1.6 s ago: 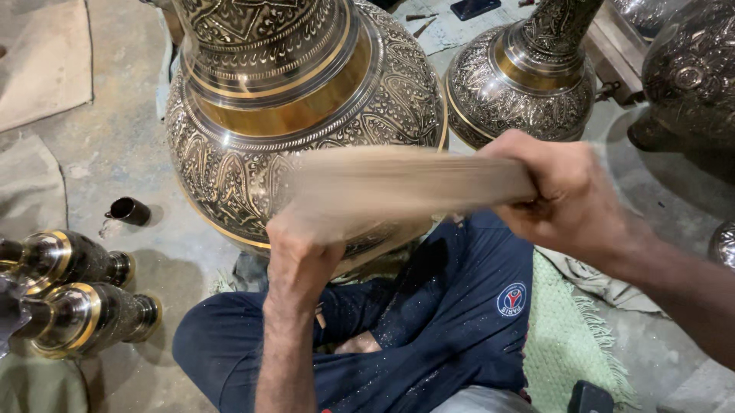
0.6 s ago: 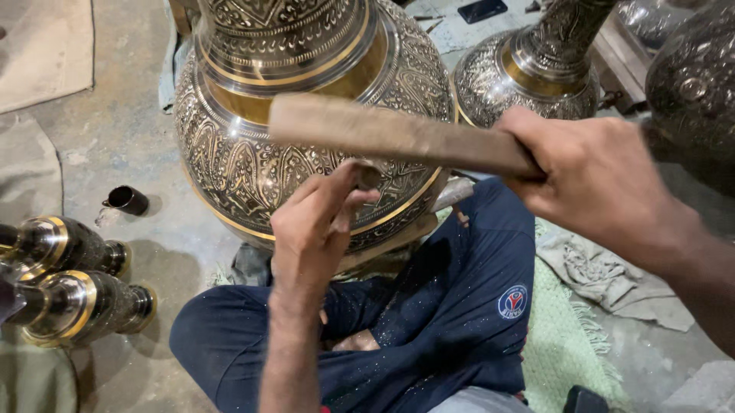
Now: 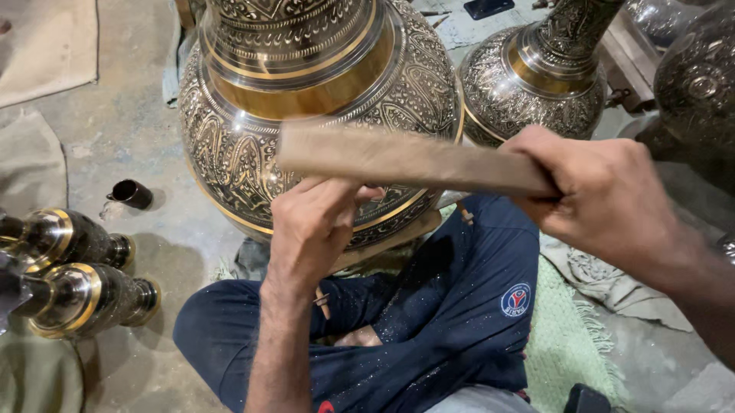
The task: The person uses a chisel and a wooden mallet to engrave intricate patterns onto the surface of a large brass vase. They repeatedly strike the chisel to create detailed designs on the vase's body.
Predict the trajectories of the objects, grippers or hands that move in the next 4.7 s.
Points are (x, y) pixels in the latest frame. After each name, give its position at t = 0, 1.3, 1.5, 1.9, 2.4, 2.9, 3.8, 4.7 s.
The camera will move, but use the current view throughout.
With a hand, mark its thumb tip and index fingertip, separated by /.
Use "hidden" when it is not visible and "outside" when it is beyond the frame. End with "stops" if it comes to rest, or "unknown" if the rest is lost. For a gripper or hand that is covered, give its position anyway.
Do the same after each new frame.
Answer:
wooden stick mallet: (416, 159) (413, 159) (432, 131) (526, 110) (575, 131) (488, 129) (237, 260) (278, 269)
metal chisel: hidden hidden (362, 171) (366, 173) (175, 200) (288, 205) hidden (293, 234)
left hand: (349, 189)/(370, 168) (349, 189)/(367, 174) (352, 185)/(360, 152) (351, 193)/(361, 152) (214, 207)/(164, 187) (308, 209)/(281, 181) (313, 243)/(280, 216) (323, 240)/(303, 220)
right hand: (513, 187)/(509, 161) (511, 166)/(501, 146) (525, 151)/(525, 117) (509, 159)/(506, 118) (508, 188)/(523, 176) (526, 215)/(513, 184) (423, 183)/(410, 166) (423, 197)/(408, 170)

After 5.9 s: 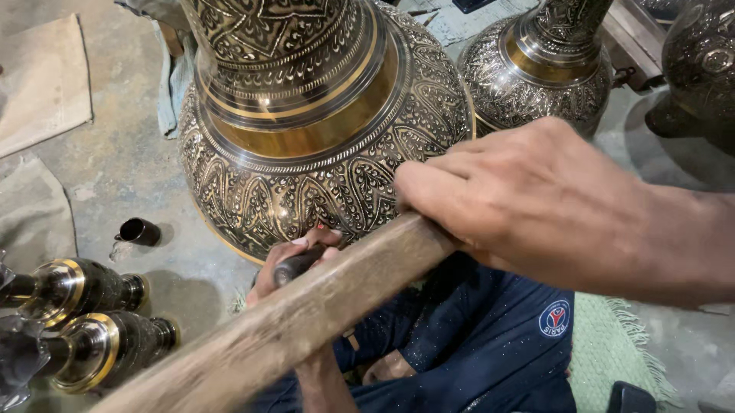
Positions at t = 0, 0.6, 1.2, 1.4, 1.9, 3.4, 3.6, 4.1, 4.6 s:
wooden stick mallet: (293, 327) (303, 272) (312, 289) (273, 297) (309, 245) (334, 317) (304, 293) (324, 306) (279, 308)
metal chisel: (301, 262) (299, 259) (297, 257) hidden hidden (318, 266) (317, 263) (313, 255) (302, 249)
left hand: (329, 260)/(298, 242) (329, 262)/(291, 247) (311, 255)/(314, 238) (314, 256)/(314, 237) (314, 263)/(293, 247) (341, 253)/(325, 244) (321, 243)/(316, 237) (337, 252)/(322, 243) (315, 252)/(305, 239)
right hand: (433, 215)/(430, 194) (441, 196)/(448, 179) (462, 199)/(467, 190) (465, 215)/(462, 190) (480, 222)/(473, 183) (447, 223)/(459, 210) (446, 205)/(463, 190) (474, 215)/(474, 201) (445, 279)/(419, 235)

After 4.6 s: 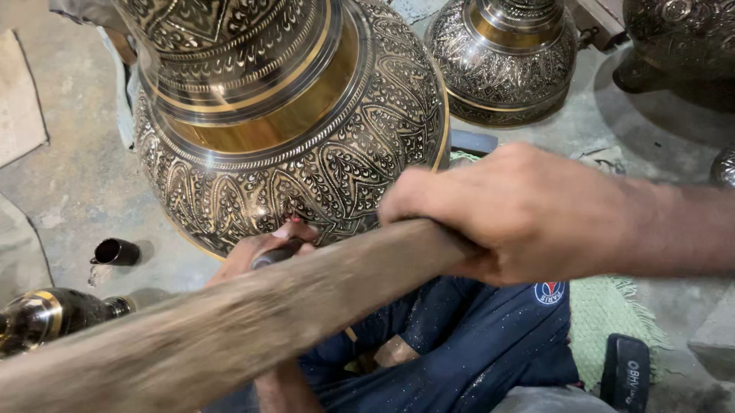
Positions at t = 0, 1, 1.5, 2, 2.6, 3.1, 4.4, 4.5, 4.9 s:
wooden stick mallet: (247, 324) (280, 297) (258, 275) (258, 271) (280, 309) (319, 314) (293, 265) (276, 272) (466, 298)
metal chisel: (278, 252) hidden hidden hidden (286, 252) (291, 263) hidden hidden (119, 308)
left hand: (292, 254)/(280, 242) (315, 266)/(301, 243) (298, 254)/(291, 239) (297, 248)/(284, 229) (307, 257)/(295, 232) (315, 255)/(292, 236) (290, 238)/(281, 236) (250, 231)/(233, 240) (153, 293)/(114, 296)
right hand: (425, 269)/(392, 226) (426, 195)/(416, 176) (432, 191)/(421, 164) (441, 187)/(432, 163) (421, 216)/(398, 190) (413, 197)/(405, 189) (406, 173)/(420, 150) (406, 170)/(426, 148) (537, 289)/(505, 273)

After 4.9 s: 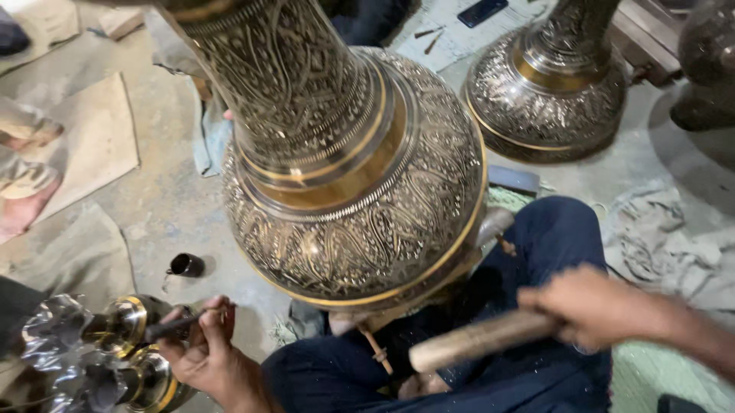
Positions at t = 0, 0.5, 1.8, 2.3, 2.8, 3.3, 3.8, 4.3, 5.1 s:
wooden stick mallet: (488, 337) (507, 350) (507, 350) (507, 350) (507, 350) (507, 350) (507, 350) (496, 353) (524, 249)
metal chisel: (184, 324) (215, 287) hidden hidden hidden hidden (252, 322) (277, 314) (250, 303)
left hand: (210, 312)/(180, 313) (231, 285)/(219, 281) (216, 277)/(249, 253) (243, 293)/(273, 270) (224, 283)/(256, 259) (224, 289)/(258, 268) (242, 314)/(245, 310) (296, 304)/(254, 303) (277, 299)/(242, 286)
right hand: (567, 332)/(533, 312) (557, 258)/(551, 271) (477, 129)/(460, 127) (469, 124)/(453, 121) (482, 148)/(464, 140) (481, 150)/(467, 142) (508, 211)/(491, 208) (557, 341)/(535, 332) (657, 288)/(613, 246)

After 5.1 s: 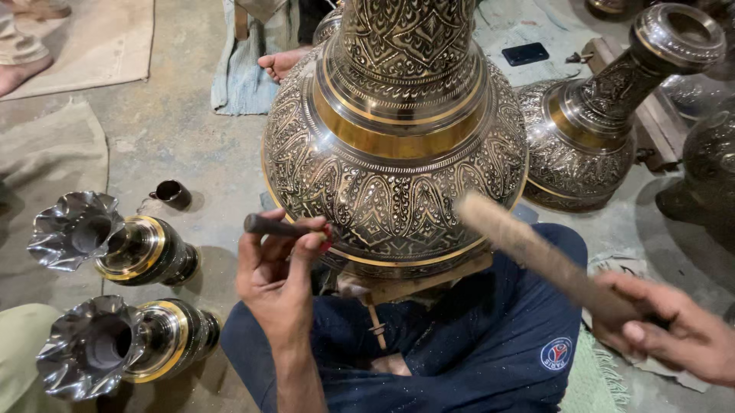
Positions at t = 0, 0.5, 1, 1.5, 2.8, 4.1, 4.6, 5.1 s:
wooden stick mallet: (551, 262) (624, 227) (579, 264) (507, 273) (551, 338) (518, 285) (473, 283) (468, 315)
metal chisel: (285, 228) (400, 215) (419, 229) (433, 235) (436, 267) (426, 262) (422, 258) (418, 255)
left hand: (312, 233)/(282, 210) (395, 232)/(400, 192) (383, 235)/(420, 208) (403, 237)/(432, 218) (404, 249)/(444, 244) (389, 253)/(431, 235) (392, 255)/(419, 235) (385, 249)/(417, 233)
right hand: (621, 336)/(593, 293) (647, 333)/(656, 300) (614, 330)/(637, 296) (572, 306)/(582, 269) (543, 304)/(549, 286) (549, 304)/(565, 284) (551, 296)/(552, 278) (535, 295)/(539, 267)

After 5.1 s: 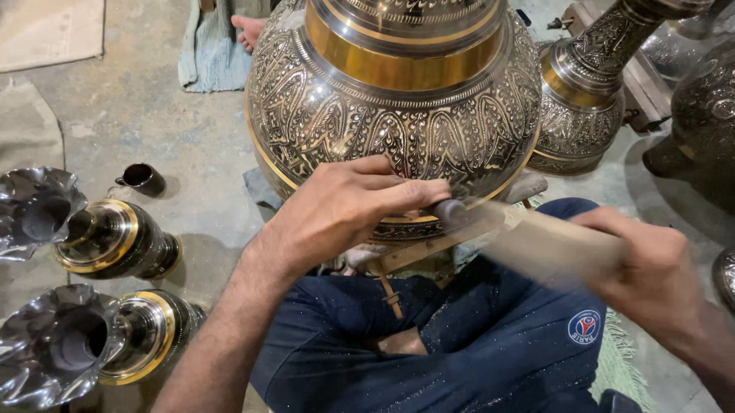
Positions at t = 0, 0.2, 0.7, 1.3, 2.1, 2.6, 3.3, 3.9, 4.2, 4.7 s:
wooden stick mallet: (549, 243) (524, 238) (618, 295) (502, 271) (507, 130) (451, 233) (338, 270) (370, 264) (336, 312) (394, 264)
metal chisel: (443, 208) (431, 209) (429, 216) (421, 222) (335, 215) (353, 207) (356, 216) (353, 227) (358, 229) (366, 232)
left hand: (402, 206)/(443, 182) (406, 211)/(446, 185) (394, 220)/(432, 186) (387, 228)/(419, 200) (359, 220)/(324, 207) (353, 224)/(339, 193) (385, 237)/(352, 210) (383, 229)/(350, 211) (379, 234)/(353, 216) (393, 240)/(354, 226)
right hand: (557, 250)/(562, 220) (574, 257)/(567, 226) (570, 257)/(575, 223) (570, 256)/(585, 232) (591, 220)/(582, 154) (622, 237)/(580, 184) (548, 203)/(530, 166) (548, 229)/(524, 185) (559, 228)/(541, 193) (566, 230)/(549, 191)

